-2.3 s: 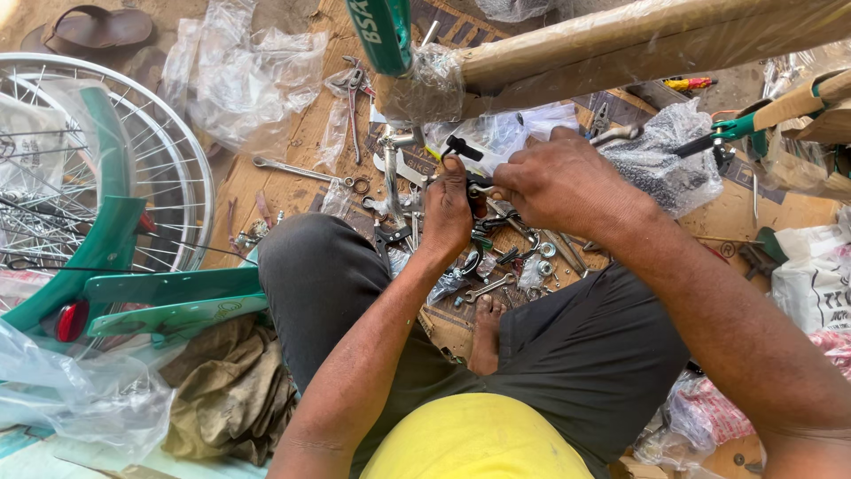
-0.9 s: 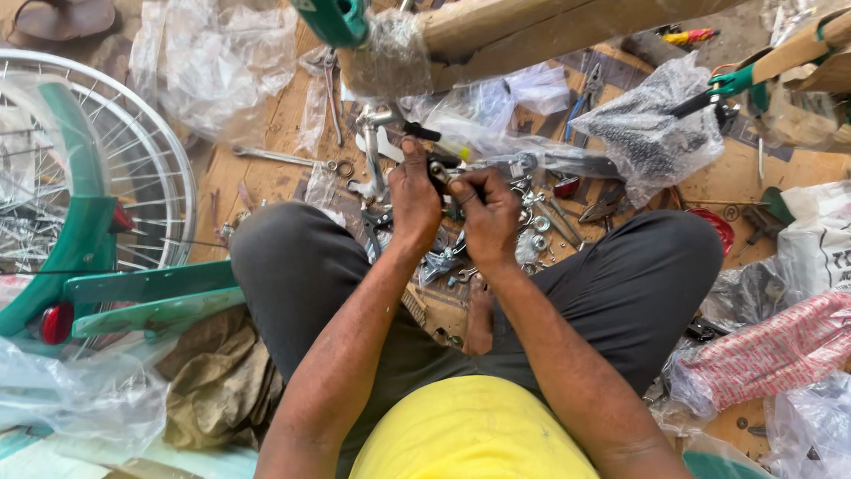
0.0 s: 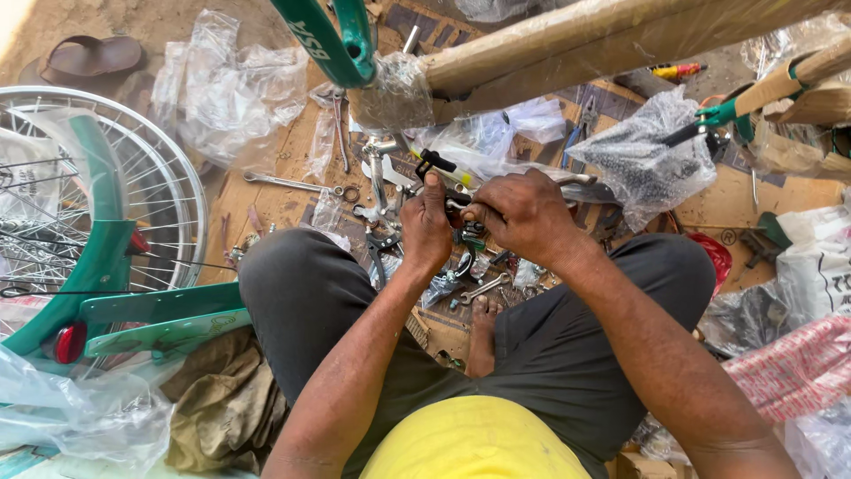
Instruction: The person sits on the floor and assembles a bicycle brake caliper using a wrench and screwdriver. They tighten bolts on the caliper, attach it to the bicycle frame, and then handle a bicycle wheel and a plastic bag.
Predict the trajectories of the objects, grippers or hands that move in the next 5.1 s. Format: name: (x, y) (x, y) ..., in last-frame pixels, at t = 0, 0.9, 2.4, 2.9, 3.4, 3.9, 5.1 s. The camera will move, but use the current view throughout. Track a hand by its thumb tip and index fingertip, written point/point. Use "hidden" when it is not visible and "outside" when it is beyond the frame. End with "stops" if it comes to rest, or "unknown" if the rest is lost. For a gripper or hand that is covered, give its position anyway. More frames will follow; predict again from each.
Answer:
black brake caliper: (439, 184) (415, 175) (490, 190) (510, 197) (574, 193) (569, 216) (577, 217)
silver offset ring wrench: (519, 196) (511, 226) hidden hidden hidden hidden hidden
left hand: (429, 176)/(452, 215) (376, 166)/(425, 182) (448, 168)/(451, 174) (418, 160)/(416, 165) (416, 161)/(415, 166) (371, 161)/(375, 163) (352, 165)/(353, 173)
right hand: (465, 216)/(478, 205) (492, 210)/(496, 212) (478, 202)/(480, 195) (524, 206)/(524, 209) (588, 204)/(593, 201) (523, 220)/(530, 224) (496, 246)/(495, 235)

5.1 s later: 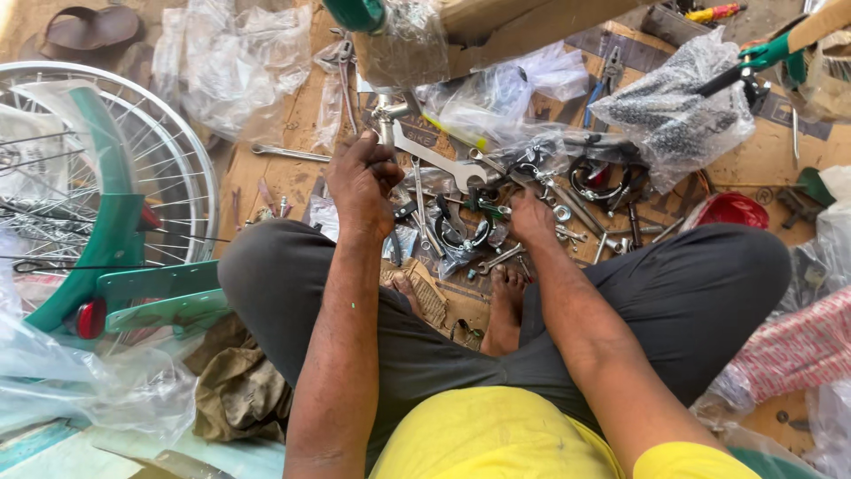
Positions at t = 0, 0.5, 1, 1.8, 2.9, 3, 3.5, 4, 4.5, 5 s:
black brake caliper: (516, 186) (476, 169) (464, 165) (474, 217) (462, 232) (461, 228) (426, 209) (385, 195) (377, 201) (369, 187)
silver offset ring wrench: hidden hidden (550, 225) (536, 247) (576, 213) (578, 210) (590, 177) (476, 211) (448, 267) (427, 257)
left hand: (366, 131)/(367, 140) (485, 186)/(472, 150) (474, 180)/(479, 147) (497, 256)/(497, 181) (488, 272)/(503, 221) (487, 267)/(499, 222) (470, 255)/(472, 197) (443, 220)/(422, 180) (430, 213)/(428, 205) (428, 201)/(420, 181)
right hand: (516, 215)/(514, 204) (500, 154)/(491, 159) (527, 219)/(535, 220) (514, 248)/(502, 243) (529, 264)/(564, 243) (533, 262)/(561, 245) (536, 228)/(560, 222) (455, 198)/(463, 178) (438, 247)/(449, 244) (415, 257)/(437, 246)

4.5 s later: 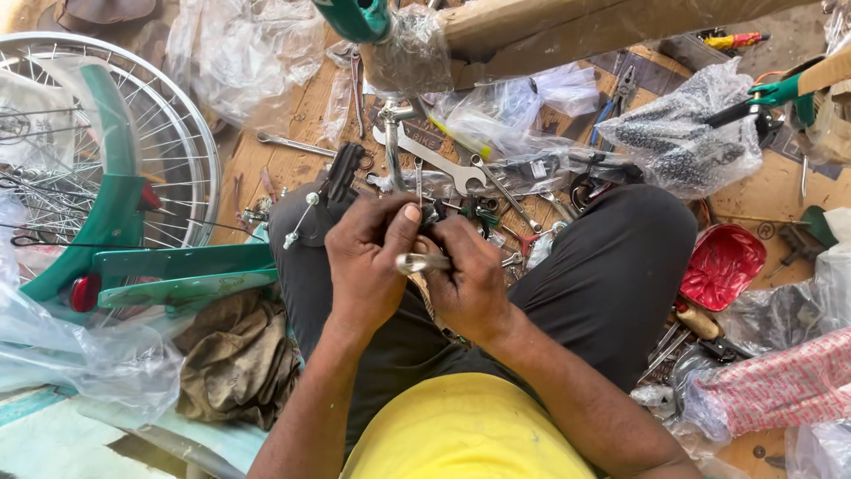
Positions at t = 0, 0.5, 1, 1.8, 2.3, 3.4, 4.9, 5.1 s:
black brake caliper: (352, 193) (345, 178) (352, 185) (344, 194) (345, 191) (346, 195) (356, 224) (355, 201)
silver offset ring wrench: (425, 263) (404, 252) (409, 244) (421, 223) (412, 238) (452, 227) (531, 210) (522, 197)
left hand: (411, 208)/(411, 200) (412, 195)/(407, 174) (382, 210)/(405, 170) (383, 209)/(387, 221) (377, 209)/(375, 210) (380, 186)/(413, 224) (388, 249)/(425, 228) (376, 201)/(415, 208)
right hand: (417, 243)/(429, 240) (393, 251)/(414, 242) (400, 238)/(415, 226) (419, 214)/(433, 193) (406, 222)/(416, 214) (454, 246)/(465, 234) (475, 258)/(483, 240) (464, 252)/(470, 234)

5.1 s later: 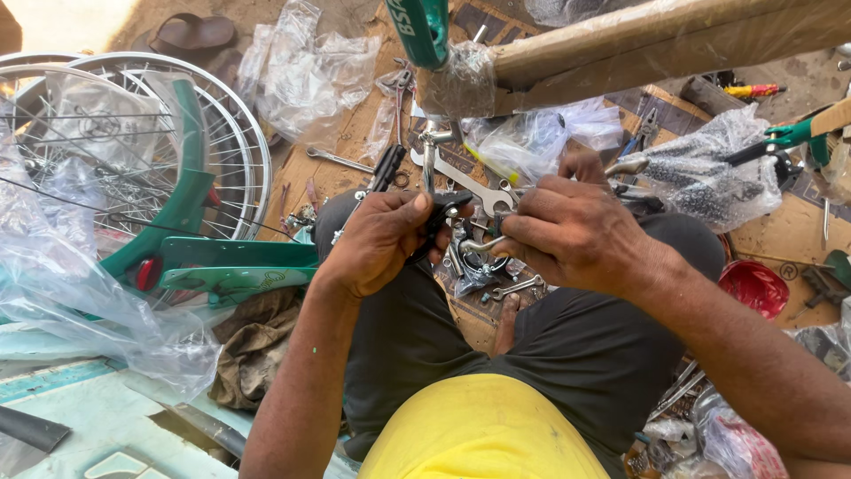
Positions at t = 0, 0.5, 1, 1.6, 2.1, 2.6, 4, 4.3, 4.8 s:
black brake caliper: (406, 200) (399, 199) (482, 197) (451, 202) (459, 178) (462, 178) (471, 220) (441, 212) (446, 206)
silver offset ring wrench: (556, 205) (533, 127) (559, 196) (494, 217) (492, 213) (537, 198) (547, 207) (496, 223) (498, 224)
left hand: (425, 200)/(456, 211) (425, 175)/(444, 209) (484, 177)/(497, 212) (439, 177)/(462, 204) (453, 160)/(473, 191) (461, 159)/(482, 187) (479, 209)/(494, 245) (446, 196)/(471, 225) (443, 188)/(467, 213)
right hand: (499, 251)/(506, 235) (483, 187)/(506, 181) (514, 212)/(514, 197) (477, 213)/(478, 213) (489, 213)/(485, 216) (495, 198)/(501, 190) (498, 235)/(506, 226) (468, 220)/(476, 222) (467, 224)/(477, 230)

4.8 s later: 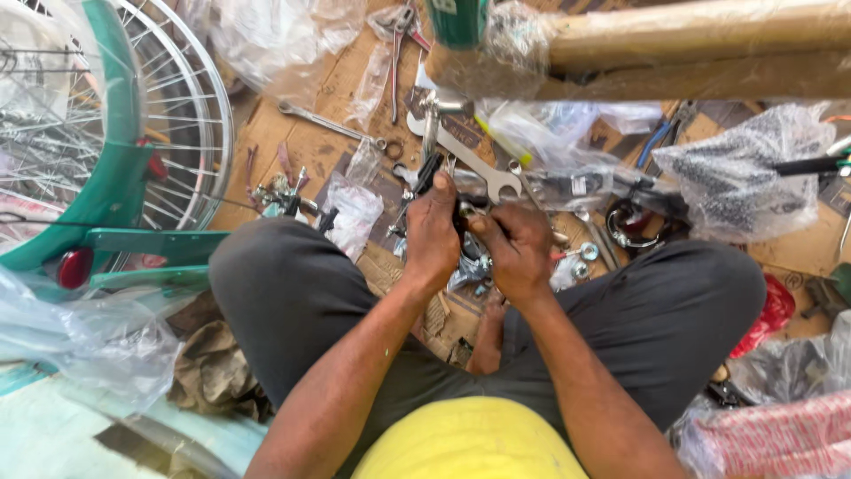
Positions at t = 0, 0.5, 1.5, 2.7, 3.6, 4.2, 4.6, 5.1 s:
black brake caliper: (441, 193) (448, 181) (452, 172) (459, 169) (396, 213) (395, 212) (396, 285) (385, 238)
silver offset ring wrench: (503, 220) (569, 200) (513, 230) (577, 203) (479, 281) (470, 272) (515, 310) (504, 247)
left hand: (440, 173)/(465, 200) (406, 157)/(460, 184) (431, 159)/(467, 188) (457, 177)/(452, 171) (444, 248)/(442, 194) (428, 254)/(437, 221) (452, 319)/(449, 307) (452, 255)/(444, 213)
right hand: (467, 219)/(477, 224) (566, 189)/(560, 181) (547, 246)/(541, 217) (540, 204)/(536, 186) (487, 287)/(477, 281) (461, 277)/(455, 274) (500, 346)/(501, 336) (474, 270)/(469, 261)

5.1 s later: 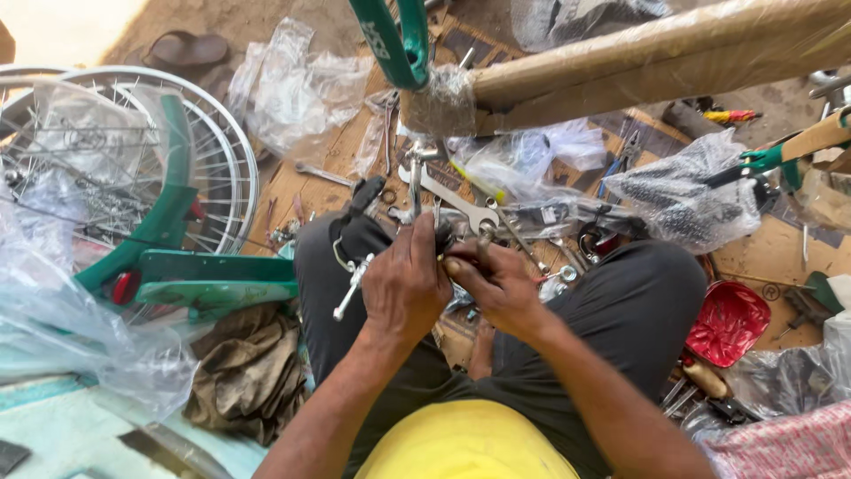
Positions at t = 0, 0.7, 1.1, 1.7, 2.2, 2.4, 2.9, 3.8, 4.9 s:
black brake caliper: (379, 233) (385, 231) (387, 229) (387, 226) (380, 233) (381, 229) (378, 226) (395, 228) (509, 200)
silver offset ring wrench: (476, 246) (472, 242) (476, 259) (496, 266) (459, 251) (474, 230) (448, 243) (447, 281) (593, 201)
left hand: (434, 251)/(423, 211) (427, 263)/(411, 204) (415, 260)/(416, 225) (423, 230)/(431, 229) (397, 249)/(428, 236) (411, 250)/(425, 236) (426, 244)/(430, 244) (423, 257)/(444, 236) (500, 181)/(516, 210)
right hand: (451, 264)/(449, 259) (433, 257)/(435, 258) (439, 256)/(443, 250) (462, 252)/(459, 252) (449, 257)/(454, 238) (450, 226)/(444, 232) (429, 249)/(433, 238) (444, 258)/(456, 255) (542, 225)/(539, 219)

